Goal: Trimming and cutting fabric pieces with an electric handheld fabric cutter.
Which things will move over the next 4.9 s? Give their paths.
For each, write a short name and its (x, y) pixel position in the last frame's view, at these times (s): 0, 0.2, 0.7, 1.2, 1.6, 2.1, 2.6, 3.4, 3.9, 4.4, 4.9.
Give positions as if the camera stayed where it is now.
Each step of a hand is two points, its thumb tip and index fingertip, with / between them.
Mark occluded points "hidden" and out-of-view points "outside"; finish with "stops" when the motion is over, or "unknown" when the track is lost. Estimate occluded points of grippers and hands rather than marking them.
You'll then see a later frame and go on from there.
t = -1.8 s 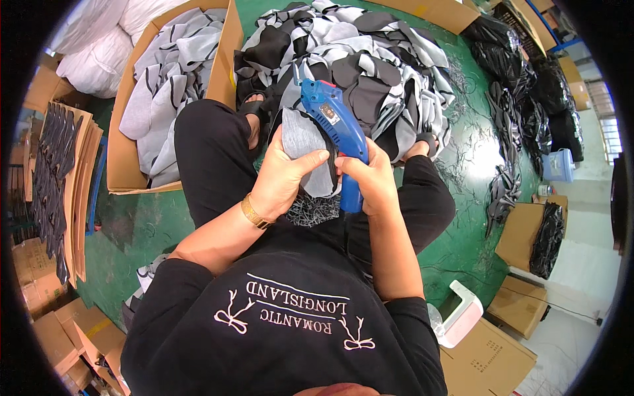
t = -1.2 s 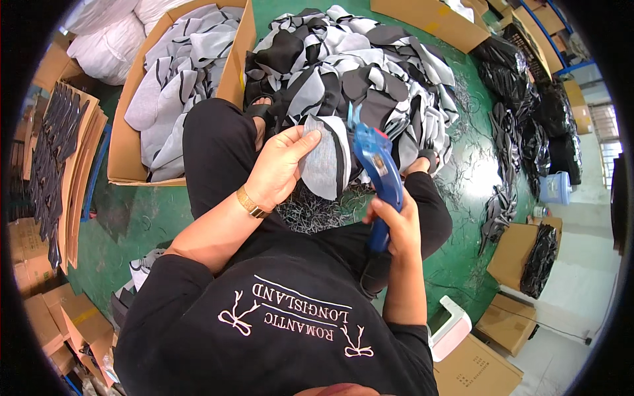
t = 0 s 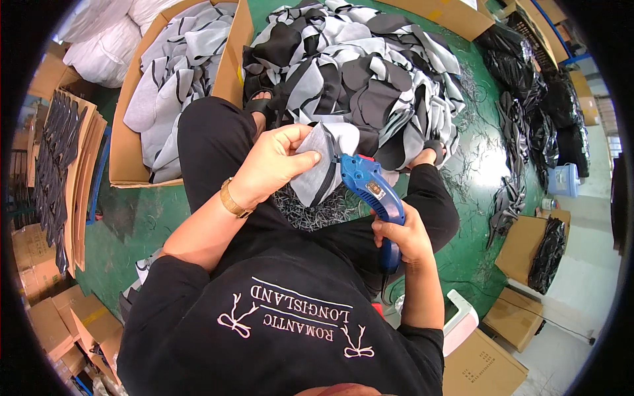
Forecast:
blue electric fabric cutter: (377, 192) (377, 192) (405, 162) (440, 146) (433, 148) (400, 138) (404, 155) (414, 138) (369, 138) (376, 138) (387, 185)
gray fabric piece with black trim: (321, 164) (322, 168) (324, 157) (128, 84) hidden hidden hidden hidden hidden hidden hidden
gray fabric piece with black trim: hidden hidden hidden (352, 147) (351, 149) (355, 134) (340, 179) (331, 141) (341, 153) (343, 146) (317, 116)
left hand: (320, 156)/(326, 141) (317, 164)/(327, 147) (305, 153)/(316, 134) (167, 80)/(166, 71) (331, 145)/(325, 128) (373, 187)/(384, 178) (320, 114)/(353, 135) (332, 133)/(338, 126) (342, 142)/(352, 139) (352, 147)/(359, 134) (333, 118)/(333, 113)
right hand: (375, 227)/(374, 211) (376, 226)/(375, 210) (394, 195)/(387, 182) (432, 169)/(423, 159) (426, 168)/(416, 161) (392, 162)/(389, 154) (397, 193)/(389, 170) (399, 168)/(401, 151) (362, 178)/(369, 153) (370, 175)/(375, 152) (377, 217)/(384, 199)

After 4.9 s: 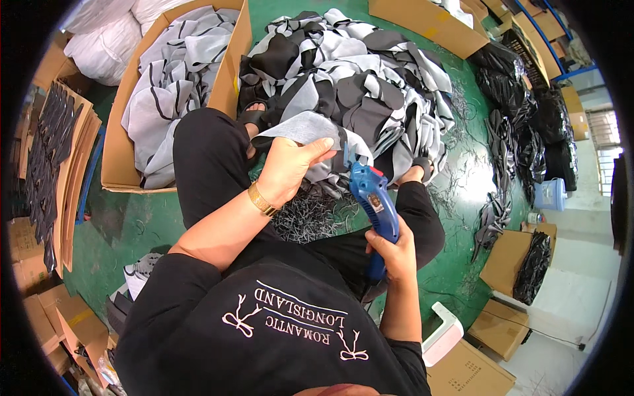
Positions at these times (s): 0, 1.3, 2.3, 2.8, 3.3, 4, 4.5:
blue electric fabric cutter: (377, 204) (389, 190) (378, 210) (376, 205) (403, 170) (386, 202) (379, 213)
gray fabric piece with black trim: (315, 137) (322, 147) (315, 140) (316, 144) (332, 152) (326, 150) (323, 143)
left hand: (329, 139)/(329, 133) (335, 162)/(337, 150) (332, 153)/(333, 140) (334, 157)/(334, 143) (342, 176)/(346, 161) (333, 147)/(333, 139) (335, 149)/(335, 137)
right hand: (367, 234)/(373, 217) (376, 225)/(379, 206) (368, 242)/(374, 223) (366, 238)/(371, 220) (381, 203)/(393, 186) (374, 233)/(380, 215) (371, 244)/(376, 227)

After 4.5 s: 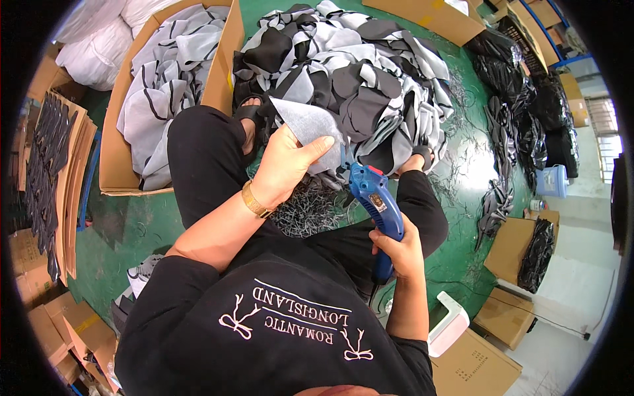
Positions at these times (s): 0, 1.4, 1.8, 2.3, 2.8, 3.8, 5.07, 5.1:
blue electric fabric cutter: (378, 203) (387, 185) (375, 210) (383, 193) (388, 189) (376, 205) (363, 175) (354, 175)
gray fabric piece with black trim: (317, 134) (326, 169) (326, 174) (334, 177) (325, 151) (314, 168) (326, 223) (322, 224)
left hand: (330, 140)/(330, 128) (333, 139)/(337, 130) (333, 141)/(341, 137) (342, 155)/(350, 143) (328, 140)/(329, 124) (314, 180)/(325, 167) (314, 208)/(329, 202) (313, 212)/(326, 205)
right hand: (372, 235)/(376, 218) (378, 220)/(374, 207) (372, 246)/(367, 231) (372, 229)/(367, 214) (377, 222)/(380, 206) (372, 235)/(375, 216) (374, 214)/(368, 189) (364, 212)/(358, 189)

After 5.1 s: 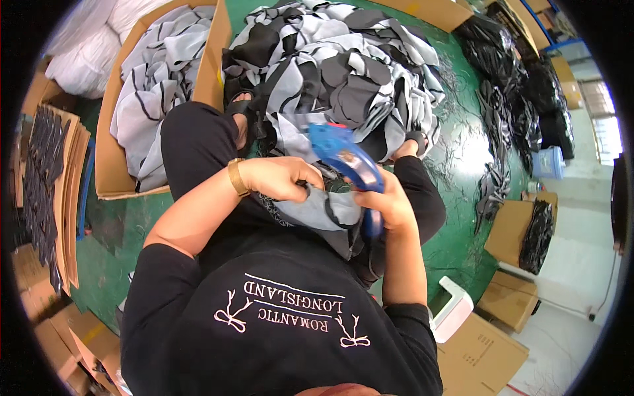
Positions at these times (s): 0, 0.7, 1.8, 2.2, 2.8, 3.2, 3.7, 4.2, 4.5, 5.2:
blue electric fabric cutter: (352, 161) (365, 148) (365, 138) (373, 186) (378, 185) (381, 186) (360, 131) (383, 146) (390, 155) (371, 195)
gray fabric piece with black trim: (322, 211) (320, 194) (323, 143) (305, 122) (307, 127) (307, 136) (330, 159) (319, 152) (320, 151) (320, 132)
left hand: (312, 199)/(325, 192) (329, 156)/(339, 170) (316, 126)/(326, 125) (319, 120)/(320, 111) (325, 138)/(326, 125) (320, 155)/(323, 145) (340, 187)/(351, 156) (323, 131)/(332, 125) (319, 123)/(329, 119) (325, 139)/(335, 125)
right hand: (363, 197)/(356, 175) (357, 181)/(366, 165) (357, 173)/(365, 155) (366, 216)/(371, 199) (372, 218)/(375, 200) (377, 219)/(380, 200) (350, 168)/(364, 151) (371, 178)/(372, 164) (380, 185)/(378, 172) (371, 227)/(364, 219)

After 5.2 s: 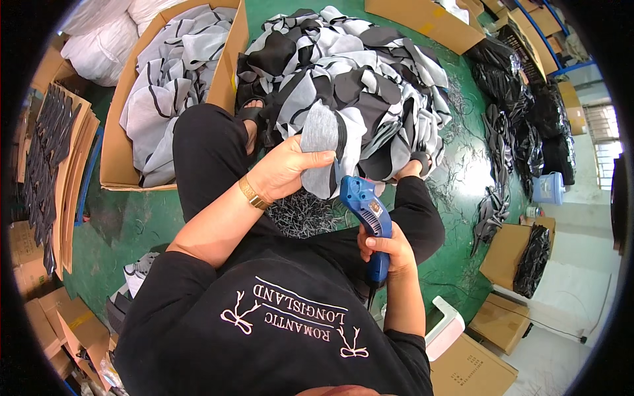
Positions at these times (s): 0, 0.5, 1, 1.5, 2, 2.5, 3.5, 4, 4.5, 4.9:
blue electric fabric cutter: (371, 211) (388, 151) (380, 187) (370, 201) (373, 205) (374, 189) (367, 207) (384, 191) (451, 162) (440, 160)
gray fabric piece with black trim: (327, 147) (343, 170) (328, 169) (319, 172) (321, 177) (322, 180) (320, 169) (319, 166) (134, 80) hidden
left hand: (332, 154)/(342, 141) (347, 192)/(356, 179) (326, 158)/(333, 154) (320, 161)/(322, 153) (322, 173)/(299, 167) (320, 181)/(298, 165) (320, 162)/(322, 153) (312, 154)/(317, 143) (134, 91)/(131, 85) (297, 157)/(281, 159)
right hand: (370, 242)/(363, 233) (368, 187)/(379, 174) (370, 218)/(375, 202) (366, 232)/(369, 217) (368, 235)/(368, 219) (368, 223)/(365, 209) (363, 236)/(366, 220) (374, 222)/(375, 204) (439, 181)/(433, 173) (432, 178)/(425, 170)

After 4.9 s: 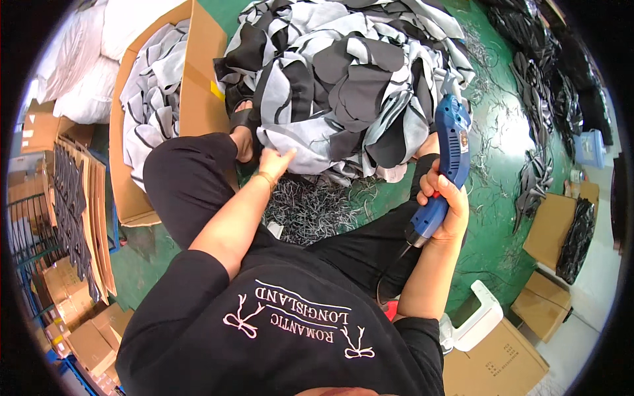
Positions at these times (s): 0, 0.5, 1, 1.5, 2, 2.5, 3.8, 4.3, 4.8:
blue electric fabric cutter: (454, 148) (420, 139) (398, 146) (346, 138) (294, 154) (337, 203) (354, 152) (313, 155) (359, 210)
gray fabric piece with black trim: (302, 144) (297, 134) (314, 231) (261, 247) (227, 199) (205, 176) (239, 180) (256, 203) (223, 208)
left hand: (297, 153)/(284, 156) (292, 118)/(298, 113) (296, 222)/(323, 210) (203, 199)/(222, 195) (245, 192)/(262, 170) (244, 156)/(257, 151) (277, 193)/(286, 180) (266, 167)/(280, 151) (254, 161)/(266, 140)
right hand: (442, 177)/(436, 162) (413, 167)/(405, 157) (376, 192)/(381, 163) (341, 196)/(353, 159) (290, 207)/(309, 177) (328, 246)/(339, 221) (336, 206)/(351, 184) (303, 211)/(323, 185) (350, 251)/(351, 227)

